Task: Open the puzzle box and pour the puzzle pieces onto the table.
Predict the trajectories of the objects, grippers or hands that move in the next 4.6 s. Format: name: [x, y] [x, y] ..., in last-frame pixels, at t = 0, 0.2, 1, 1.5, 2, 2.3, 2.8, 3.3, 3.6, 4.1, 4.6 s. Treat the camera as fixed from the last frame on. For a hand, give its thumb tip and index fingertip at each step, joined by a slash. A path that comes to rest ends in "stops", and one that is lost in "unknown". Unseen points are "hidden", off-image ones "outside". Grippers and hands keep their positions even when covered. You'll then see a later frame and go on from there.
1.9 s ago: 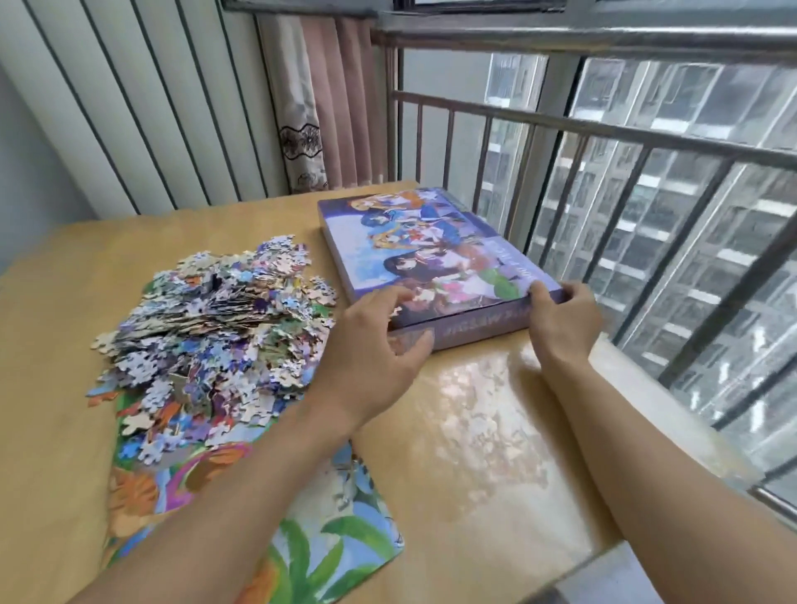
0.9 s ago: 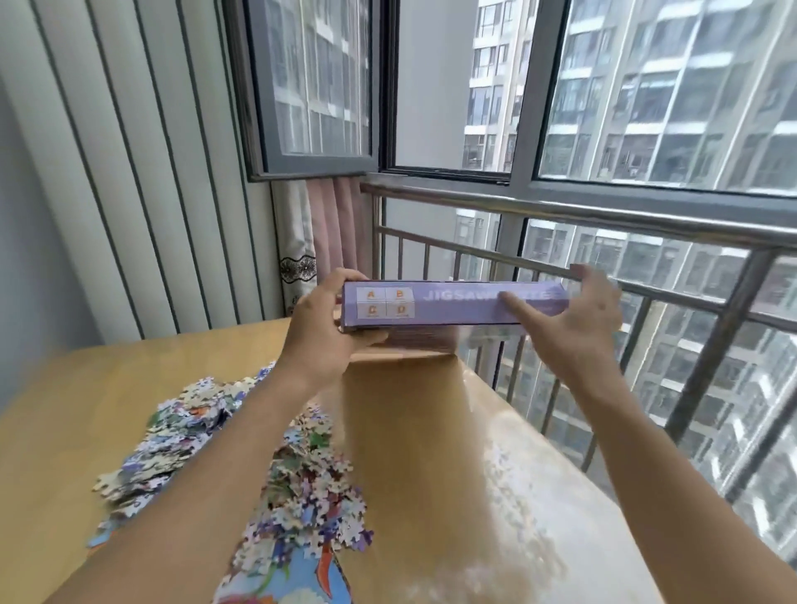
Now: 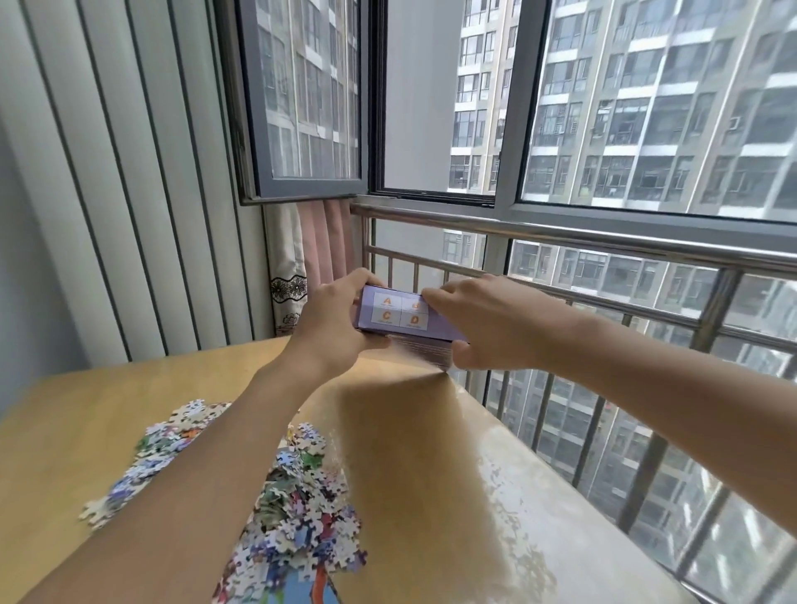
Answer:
purple jigsaw puzzle box: [417, 321] [436, 370] [395, 338] [415, 377] [397, 383] [403, 396] stops
bright cartoon dinosaur picture sheet: [301, 590] [301, 590] [301, 590] [301, 590] [301, 590] [301, 590] [301, 590] outside outside [197, 577] [201, 440]
dark green fern picture sheet: hidden hidden hidden hidden hidden hidden outside outside outside outside [168, 509]
left hand: [388, 346]/[383, 297] [358, 360]/[367, 318] [339, 362]/[334, 330] [329, 401]/[343, 392] [336, 415]/[330, 421] [357, 467]/[340, 446] outside outside outside outside [76, 512]/[78, 540]
right hand: [458, 341]/[441, 317] [451, 305]/[427, 305] [436, 321]/[444, 329] [469, 399]/[539, 360] [487, 419]/[484, 425] [486, 457]/[518, 453] outside outside outside [297, 519]/[292, 497] [317, 391]/[294, 416]

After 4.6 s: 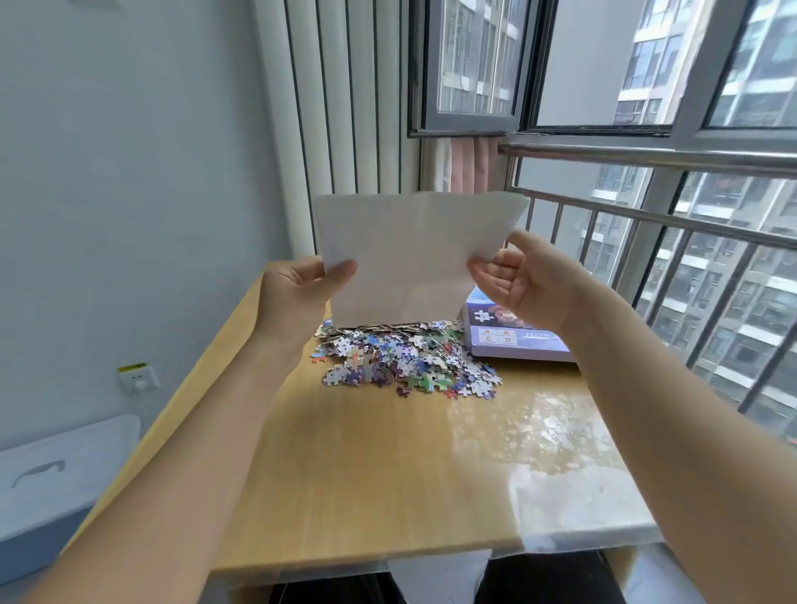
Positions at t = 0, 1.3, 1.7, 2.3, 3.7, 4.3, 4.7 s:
purple jigsaw puzzle box: [511, 334] [511, 334] [511, 334] [511, 334] [599, 279] [605, 285] [607, 293]
bright cartoon dinosaur picture sheet: [413, 249] [546, 345] [514, 365] [522, 354] [631, 349] [646, 335] [567, 324]
dark green fern picture sheet: [411, 259] [435, 405] [437, 406] [503, 380] hidden hidden hidden
left hand: [356, 265]/[355, 282] [379, 359]/[379, 356] [403, 358]/[388, 353] [489, 348]/[466, 334] [545, 258]/[547, 259] [559, 269]/[558, 269] [565, 280]/[568, 277]
right hand: [487, 234]/[467, 253] [600, 358]/[592, 355] [572, 360]/[565, 371] [643, 375]/[616, 368] [742, 387]/[718, 383] [721, 367]/[708, 354] [603, 305]/[604, 316]

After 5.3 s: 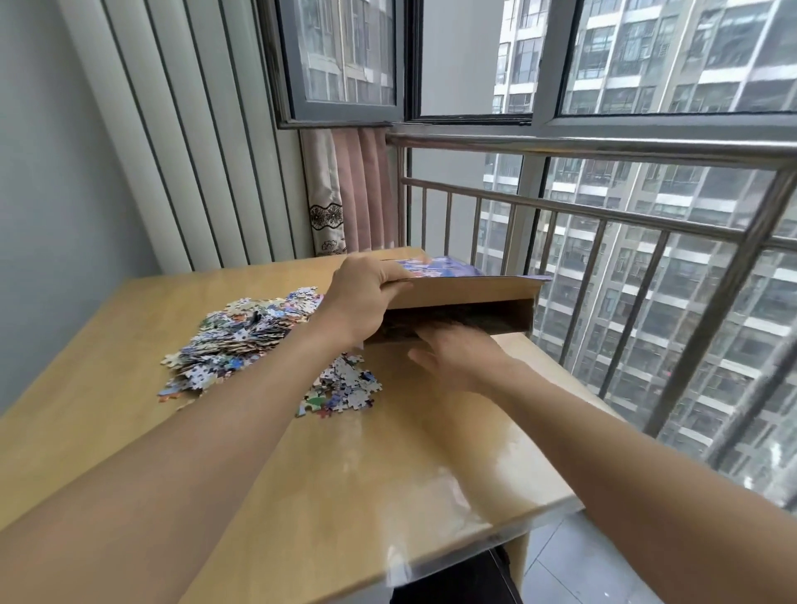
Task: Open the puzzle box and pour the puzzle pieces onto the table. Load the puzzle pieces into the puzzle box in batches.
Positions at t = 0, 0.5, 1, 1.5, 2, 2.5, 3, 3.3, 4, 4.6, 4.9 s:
purple jigsaw puzzle box: [442, 293] [421, 300] [406, 309] [429, 308] [412, 321] [412, 321] [412, 321] [412, 321] [412, 321] [419, 310] [421, 303]
handful of puzzle pieces: hidden hidden hidden hidden hidden hidden [293, 372] [284, 345] [334, 404] [436, 413] [440, 349]
left hand: [404, 284]/[413, 276] [383, 329]/[399, 318] [302, 404]/[282, 377] [383, 389]/[380, 376] [332, 392]/[336, 366] [244, 367]/[206, 344] [257, 363]/[233, 335] [255, 360]/[250, 347] [307, 378]/[306, 349] [380, 340]/[387, 335] [373, 317]/[376, 310]
right hand: [409, 351]/[410, 330] [366, 398]/[387, 398] [361, 344]/[378, 351] [445, 349]/[439, 349] [413, 367]/[412, 392] [265, 422]/[297, 347] [295, 375]/[294, 364] [285, 351]/[288, 337] [331, 414]/[332, 382] [432, 410]/[430, 392] [431, 343]/[435, 336]

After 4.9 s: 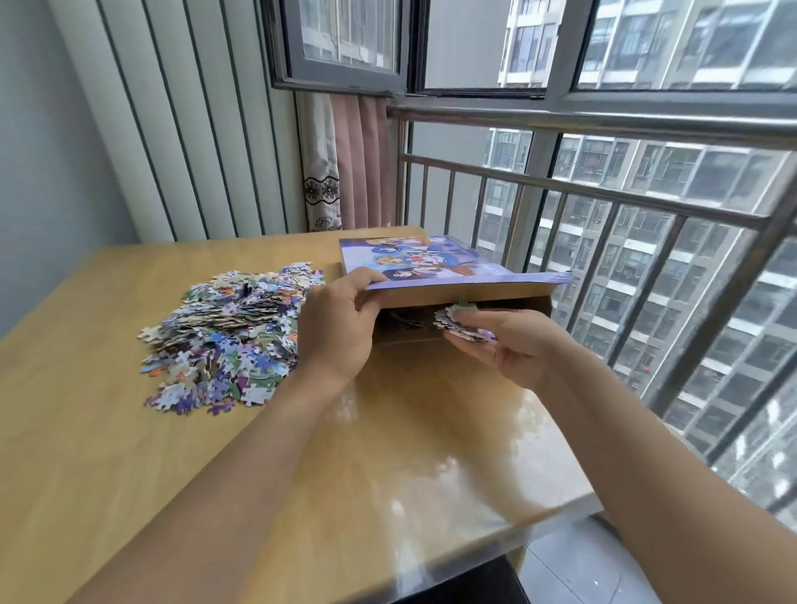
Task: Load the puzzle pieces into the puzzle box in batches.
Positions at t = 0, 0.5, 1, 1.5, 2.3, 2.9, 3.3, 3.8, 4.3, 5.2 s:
purple jigsaw puzzle box: [436, 274] [436, 265] [432, 261] [428, 264] [425, 289] stops
handful of puzzle pieces: [463, 323] [455, 308] [428, 293] stops
handful of puzzle pieces: hidden hidden hidden hidden hidden hidden [295, 327] [295, 316] [278, 307] [426, 376]
left hand: [385, 285]/[388, 278] [366, 253]/[371, 246] [379, 252]/[382, 246] [369, 259]/[374, 256] [341, 341]/[368, 299] [243, 347]/[246, 323] [245, 348]/[253, 332] [250, 337]/[249, 318] [271, 326]/[261, 300] [387, 385]/[389, 321]
right hand: [450, 317]/[452, 310] [438, 310]/[437, 310] [461, 297]/[446, 268] [460, 290]/[464, 278] [375, 381]/[387, 396] [258, 362]/[297, 302] [293, 338]/[293, 308] [297, 317]/[289, 313] [279, 315]/[277, 315] [415, 335]/[407, 360]

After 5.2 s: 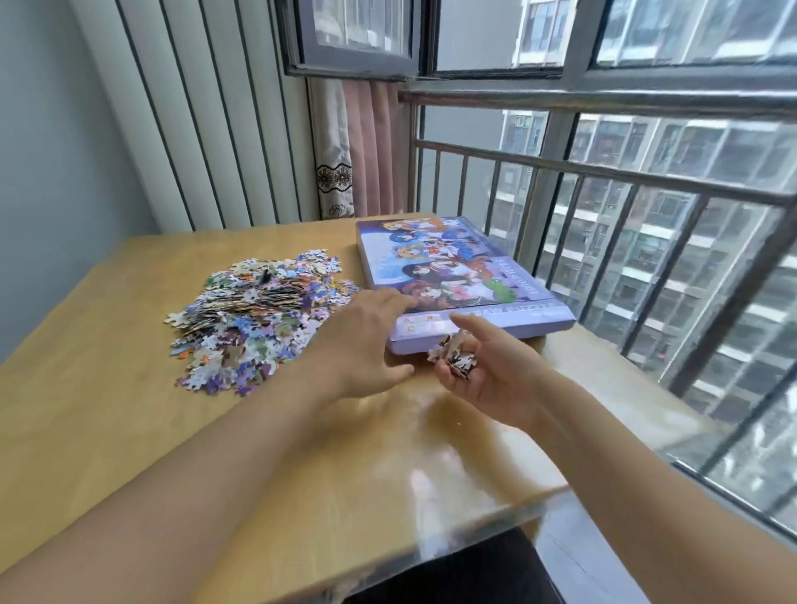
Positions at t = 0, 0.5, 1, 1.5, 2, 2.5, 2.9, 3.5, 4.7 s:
purple jigsaw puzzle box: [448, 271] [470, 245] [466, 222] [438, 218] [453, 207] [466, 222] [470, 231] [450, 261] [463, 254]
handful of puzzle pieces: [453, 356] [512, 324] [483, 247] [459, 238] [488, 227] [484, 245] [454, 259] hidden hidden
left hand: [414, 364]/[415, 302] [421, 243]/[417, 260] [413, 212]/[414, 223] [410, 202]/[409, 214] [412, 191]/[413, 198] [414, 204]/[418, 210] [423, 216]/[428, 219] [419, 278]/[422, 282] [427, 259]/[432, 259]
right hand: [443, 316]/[434, 341] [487, 311]/[490, 305] [497, 248]/[478, 247] [469, 249]/[463, 236] [520, 216]/[506, 192] [507, 255]/[488, 256] [481, 302]/[467, 249] [489, 401]/[477, 378] [481, 286]/[483, 277]

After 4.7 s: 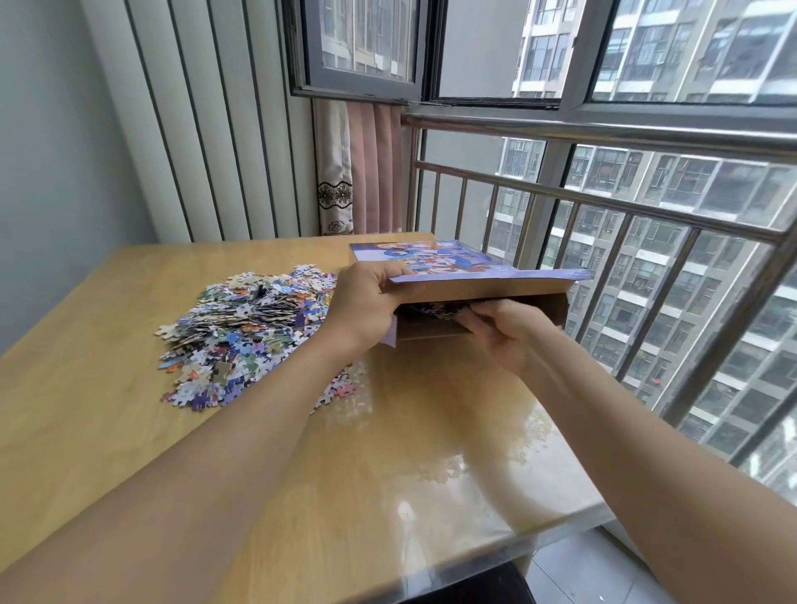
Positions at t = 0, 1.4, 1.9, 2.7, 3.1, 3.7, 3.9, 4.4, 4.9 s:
purple jigsaw puzzle box: [451, 279] [448, 303] stops
handful of puzzle pieces: hidden hidden hidden [292, 350] [293, 353] [290, 335] [290, 330] [283, 331] [278, 336]
left hand: [413, 284]/[419, 285] [339, 334]/[357, 313] [243, 376]/[220, 330] [240, 362]/[242, 342] [249, 362]/[240, 337] [244, 347]/[232, 324] [249, 332]/[232, 311] [275, 352]/[260, 321] [270, 346]/[263, 332]
right hand: [467, 312]/[470, 303] [354, 385]/[353, 395] [275, 416]/[304, 335] [285, 352]/[285, 336] [271, 384]/[296, 330] [275, 344]/[290, 326] [270, 334]/[286, 312] [275, 320]/[280, 320] [266, 326]/[266, 331]

